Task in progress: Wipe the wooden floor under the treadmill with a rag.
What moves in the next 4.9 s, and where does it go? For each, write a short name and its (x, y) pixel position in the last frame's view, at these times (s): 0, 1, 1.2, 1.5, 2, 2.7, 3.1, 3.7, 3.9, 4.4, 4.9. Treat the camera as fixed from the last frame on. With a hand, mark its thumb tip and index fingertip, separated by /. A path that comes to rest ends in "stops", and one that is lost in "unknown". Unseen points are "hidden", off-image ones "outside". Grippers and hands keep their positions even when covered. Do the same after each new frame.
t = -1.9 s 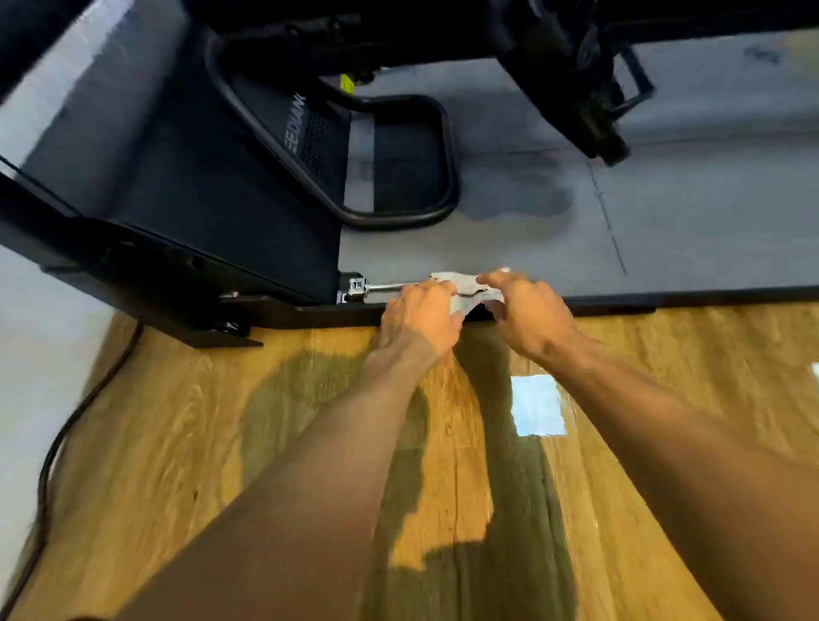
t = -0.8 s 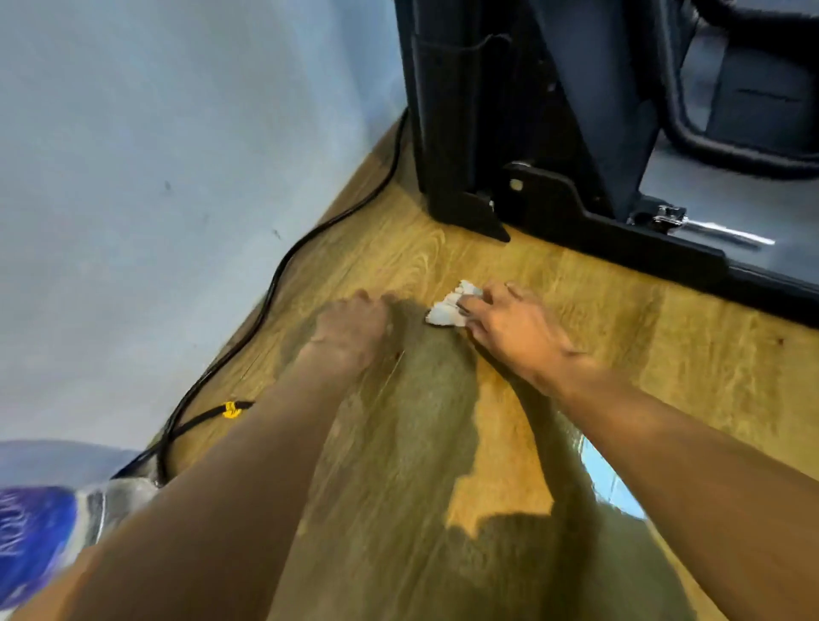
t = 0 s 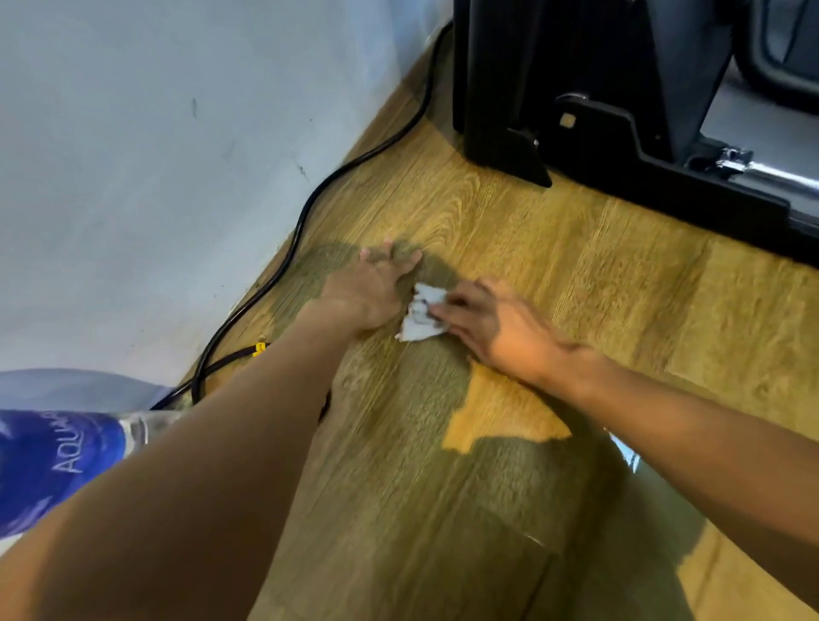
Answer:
small white rag: (424, 315) (416, 397) (402, 562) (445, 478) (474, 413) (508, 321) (551, 271) (595, 262) (527, 383) (535, 414) (516, 472)
left hand: (390, 292)/(417, 247) (423, 340)/(411, 285) (435, 348)/(429, 295) (446, 359)/(437, 296) (440, 372)/(460, 287) (442, 373)/(461, 282) (442, 373)/(460, 283) (442, 372)/(465, 282) (440, 371)/(462, 281) (446, 380)/(463, 288) (471, 419)/(513, 321)
right hand: (459, 311)/(446, 295) (448, 437)/(424, 413) (454, 561)/(421, 544) (474, 512)/(444, 488) (529, 421)/(499, 393) (551, 339)/(521, 316) (593, 291)/(567, 268) (632, 291)/(615, 260) (581, 409)/(552, 379) (580, 435)/(549, 392) (564, 511)/(529, 478)

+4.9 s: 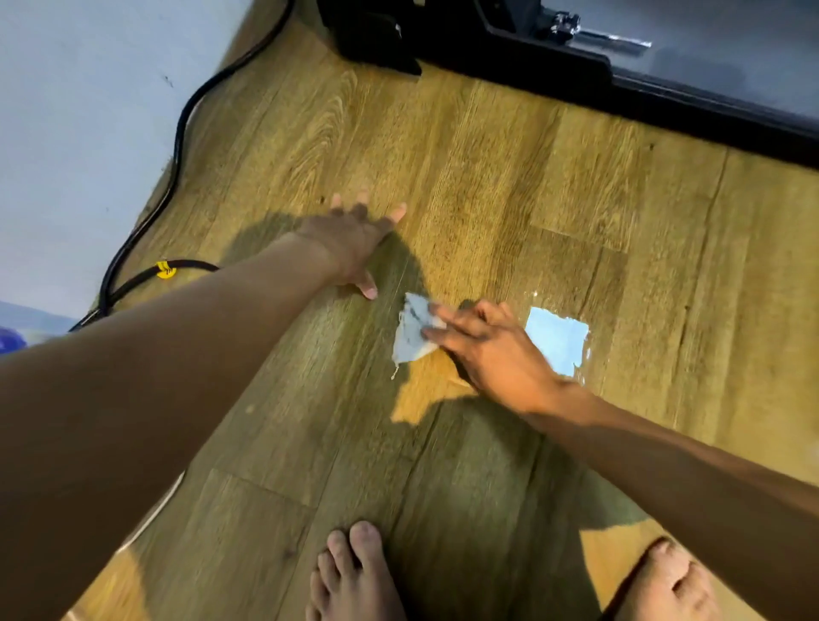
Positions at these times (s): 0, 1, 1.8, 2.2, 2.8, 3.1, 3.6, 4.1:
small white rag: (415, 328) (461, 336) (481, 213) (519, 161) (539, 168) (497, 260) (485, 310) (492, 393)
left hand: (375, 296)/(399, 204) (411, 307)/(439, 194) (410, 308)/(448, 191) (411, 305)/(449, 189) (410, 306)/(449, 190) (412, 308)/(450, 191) (410, 309)/(451, 191) (483, 319)/(513, 224)
right hand: (458, 351)/(424, 329) (501, 338)/(473, 328) (519, 229)/(494, 216) (556, 178)/(535, 162) (565, 185)/(551, 171) (539, 269)/(516, 248) (525, 332)/(503, 312) (528, 437)/(500, 420)

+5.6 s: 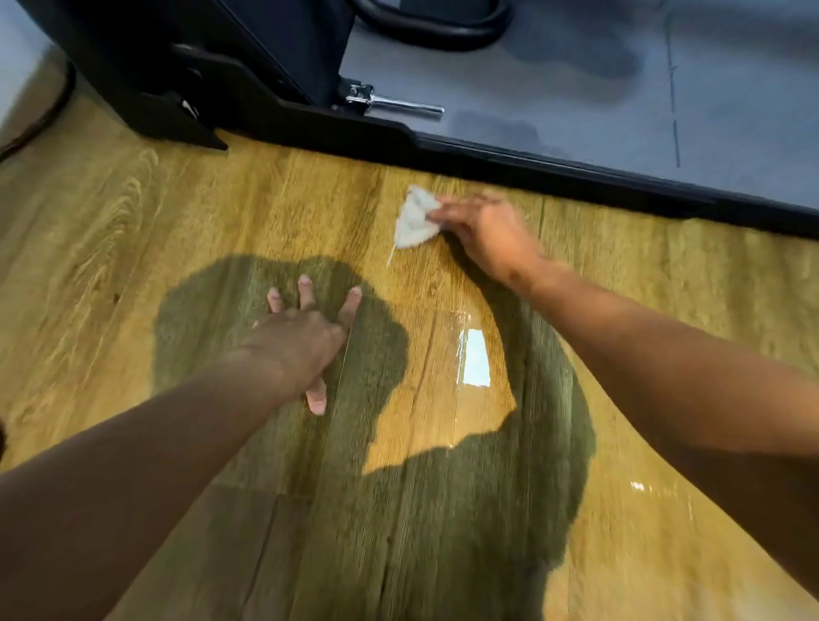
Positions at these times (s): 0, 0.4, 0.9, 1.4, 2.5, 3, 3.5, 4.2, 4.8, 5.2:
small white rag: (417, 218) (454, 195) (437, 249) (408, 399) (439, 476) (456, 295) (477, 221) (502, 255) (475, 370) (470, 422)
left hand: (317, 405)/(351, 281) (321, 404)/(353, 280) (318, 407)/(353, 282) (316, 406)/(354, 288) (380, 426)/(430, 298) (371, 423)/(423, 295) (380, 420)/(425, 295) (379, 423)/(423, 297) (378, 422)/(429, 297) (376, 427)/(430, 300)
right hand: (448, 220)/(430, 206) (484, 202)/(468, 191) (468, 286)/(447, 264) (452, 433)/(424, 408) (498, 464)/(461, 445) (505, 306)/(472, 284) (512, 247)/(487, 223) (539, 264)/(518, 250) (519, 406)/(492, 379) (514, 457)/(488, 430)

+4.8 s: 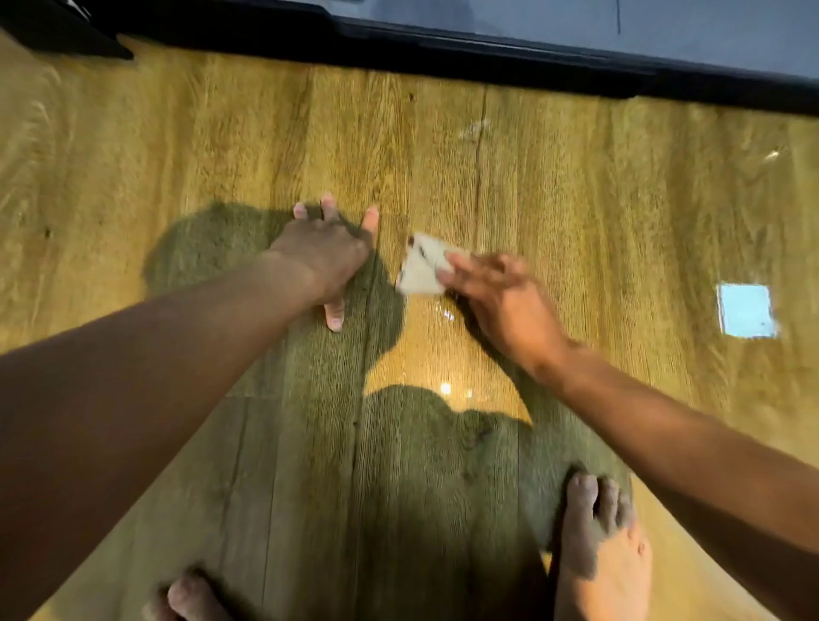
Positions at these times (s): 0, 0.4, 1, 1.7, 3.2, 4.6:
small white rag: (424, 266) (421, 314) (440, 441) (454, 243) (493, 120) (505, 289)
left hand: (336, 325)/(371, 199) (334, 329)/(373, 201) (360, 321)/(388, 220) (377, 317)/(421, 196) (406, 287)/(418, 166) (393, 292)/(427, 179)
right hand: (467, 295)/(440, 273) (464, 340)/(438, 319) (494, 450)/(456, 438) (506, 282)/(473, 253) (550, 126)/(506, 112) (567, 300)/(521, 283)

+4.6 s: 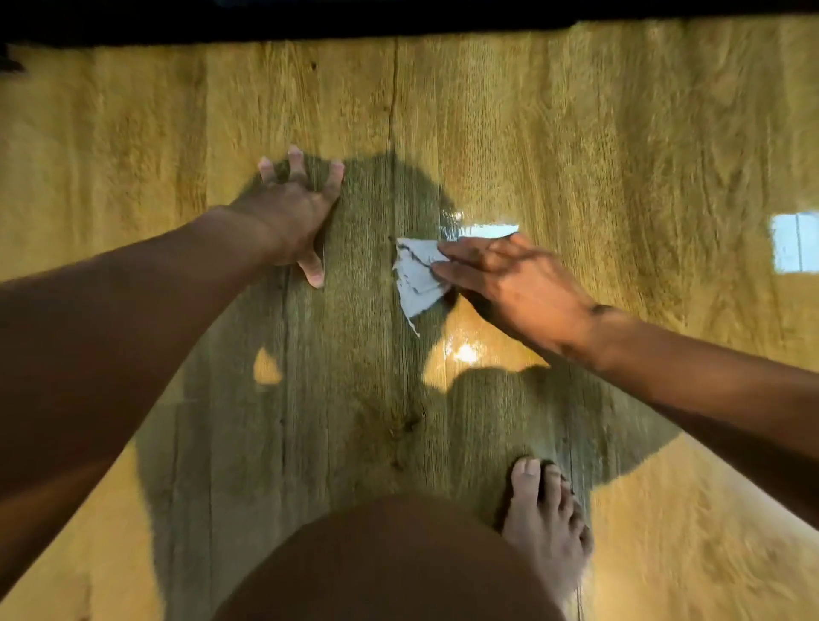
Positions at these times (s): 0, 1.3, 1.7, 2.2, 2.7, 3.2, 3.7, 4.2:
small white rag: (421, 274) (446, 142) (448, 85) (464, 113) (457, 264) (473, 372) (490, 387) (489, 249)
left hand: (314, 286)/(337, 159) (386, 250)/(386, 127) (388, 252)/(386, 132) (389, 250)/(386, 129) (389, 250)/(386, 128) (385, 249)/(387, 130) (402, 251)/(451, 156) (404, 257)/(458, 147)
right hand: (486, 280)/(441, 265) (488, 151)/(459, 143) (486, 88)/(461, 74) (512, 138)/(484, 119) (520, 282)/(478, 263) (526, 364)/(490, 360) (545, 361)/(507, 355) (538, 251)/(512, 234)

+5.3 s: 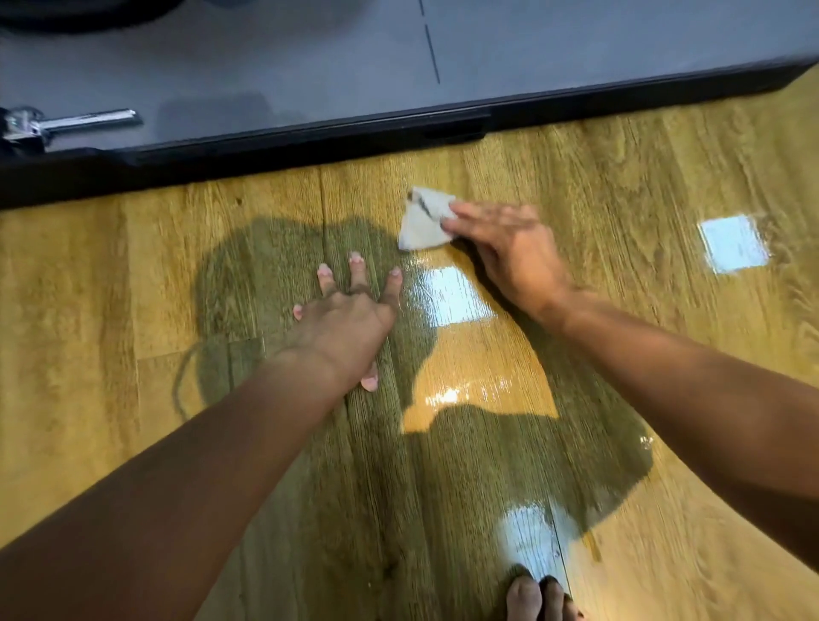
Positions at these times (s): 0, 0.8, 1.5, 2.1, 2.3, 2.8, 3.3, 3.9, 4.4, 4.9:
small white rag: (427, 219) (468, 346) (481, 419) (499, 353) (491, 301) (484, 170) (505, 264) (541, 428) (559, 429) (534, 227)
left hand: (357, 371)/(395, 260) (358, 378)/(394, 262) (384, 388)/(393, 261) (440, 345)/(442, 219) (440, 343)/(441, 220) (437, 342)/(442, 221) (439, 344)/(441, 219) (439, 345)/(439, 222) (490, 313)/(462, 214) (489, 327)/(469, 209)
right hand: (469, 243)/(450, 227) (521, 385)/(494, 372) (535, 441)/(503, 414) (559, 361)/(518, 352) (533, 288)/(506, 280) (521, 169)/(496, 160) (555, 273)/(527, 263) (591, 419)/(559, 418) (605, 417)/(575, 406) (569, 237)/(551, 223)

